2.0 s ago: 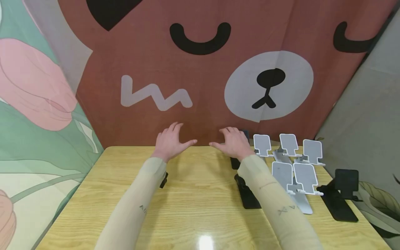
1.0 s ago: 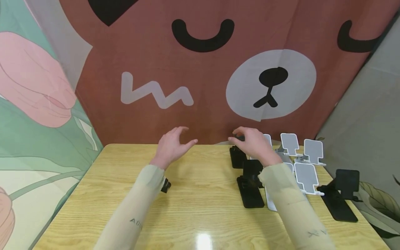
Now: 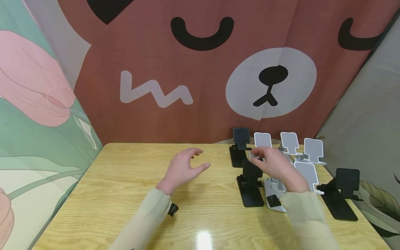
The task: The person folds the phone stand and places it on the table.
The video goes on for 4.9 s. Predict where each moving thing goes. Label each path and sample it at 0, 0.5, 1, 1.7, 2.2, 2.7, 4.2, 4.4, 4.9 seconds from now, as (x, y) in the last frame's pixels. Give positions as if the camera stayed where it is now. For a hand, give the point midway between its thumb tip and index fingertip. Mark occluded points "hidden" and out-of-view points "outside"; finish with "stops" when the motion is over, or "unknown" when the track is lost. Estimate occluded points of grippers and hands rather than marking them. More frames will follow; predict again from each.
black folding phone stand: (251, 183) (250, 183) (244, 170) (231, 161) (217, 160) (215, 157) (213, 153) stops
left hand: (208, 159) (208, 160) (208, 161) (215, 166) (220, 169) (217, 165) stops
right hand: (251, 157) (251, 161) (251, 148) (240, 137) (226, 137) (221, 136) (214, 139) stops

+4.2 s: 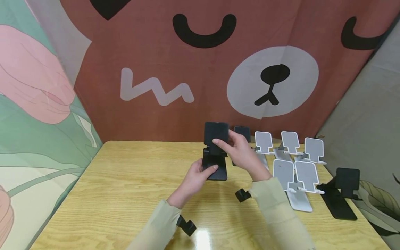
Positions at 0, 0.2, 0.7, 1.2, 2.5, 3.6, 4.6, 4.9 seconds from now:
black folding phone stand: (216, 151) (215, 152) (216, 152) (216, 151) (208, 152) (206, 154) (197, 150) (189, 147)
left hand: (218, 163) (218, 164) (219, 163) (218, 160) (205, 151) (204, 152) (191, 147) (184, 144)
right hand: (215, 138) (216, 137) (216, 136) (229, 122) (218, 149) (215, 156) (222, 154) (230, 151)

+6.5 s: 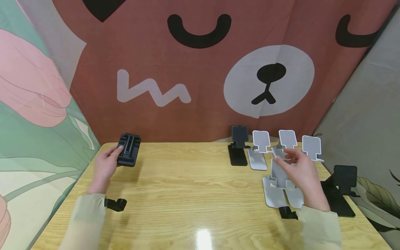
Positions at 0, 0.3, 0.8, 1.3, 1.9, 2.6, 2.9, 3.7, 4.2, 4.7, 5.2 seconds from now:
black folding phone stand: (128, 149) (121, 153) (114, 160) (112, 168) (111, 170) stops
white folding phone stand: (277, 183) (277, 183) (277, 183) (277, 183) (273, 181) (270, 181) (269, 181) (261, 175) (256, 170) (247, 166) (236, 163)
left hand: (122, 146) (114, 148) (106, 156) (104, 162) (102, 169) (101, 167) (100, 167) (113, 150) (134, 144) (156, 149) (168, 154)
right hand: (281, 154) (282, 158) (286, 161) (288, 163) (280, 167) (278, 170) (278, 169) (272, 162) (266, 156) (258, 151) (246, 148)

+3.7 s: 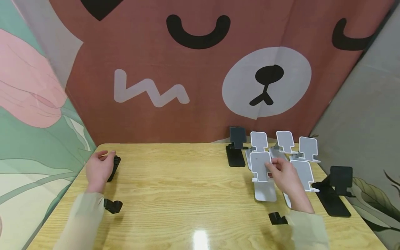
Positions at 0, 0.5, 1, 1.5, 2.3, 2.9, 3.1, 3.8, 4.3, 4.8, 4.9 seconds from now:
white folding phone stand: (262, 176) (257, 171) (249, 167) (238, 164) (218, 162) (209, 164) (208, 164) (208, 158) (209, 159) stops
left hand: (110, 151) (132, 145) (154, 150) (167, 155) (194, 164) (207, 170) (207, 169) (207, 166) (208, 167) stops
right hand: (270, 163) (265, 157) (257, 152) (245, 150) (227, 148) (217, 150) (216, 149) (211, 145) stops

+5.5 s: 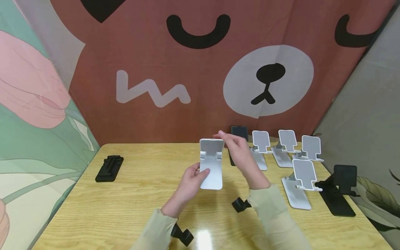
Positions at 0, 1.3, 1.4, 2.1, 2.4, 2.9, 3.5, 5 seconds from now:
white folding phone stand: (211, 163) (201, 162) (201, 162) (201, 162) (202, 162) (194, 159) (178, 156) (139, 167)
left hand: (210, 169) (196, 156) (198, 156) (199, 159) (198, 159) (189, 155) (172, 153) (132, 162)
right hand: (218, 134) (211, 155) (211, 155) (210, 163) (209, 164) (213, 161) (236, 152) (307, 159)

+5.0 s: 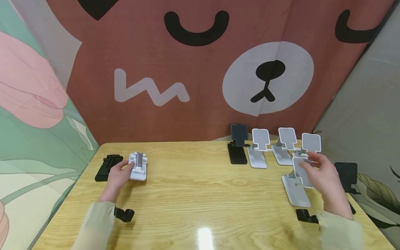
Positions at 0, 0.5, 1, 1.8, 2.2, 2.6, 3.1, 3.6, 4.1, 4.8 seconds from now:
white folding phone stand: (300, 182) (300, 182) (299, 182) (296, 181) (295, 181) (291, 173) (284, 163) (268, 161) (257, 159) (233, 160)
left hand: (132, 162) (129, 166) (129, 168) (128, 167) (128, 160) (138, 151) (148, 149) (160, 153) (169, 155) (183, 158)
right hand: (307, 157) (311, 163) (313, 166) (305, 170) (305, 169) (303, 161) (293, 151) (278, 148) (266, 147) (240, 151)

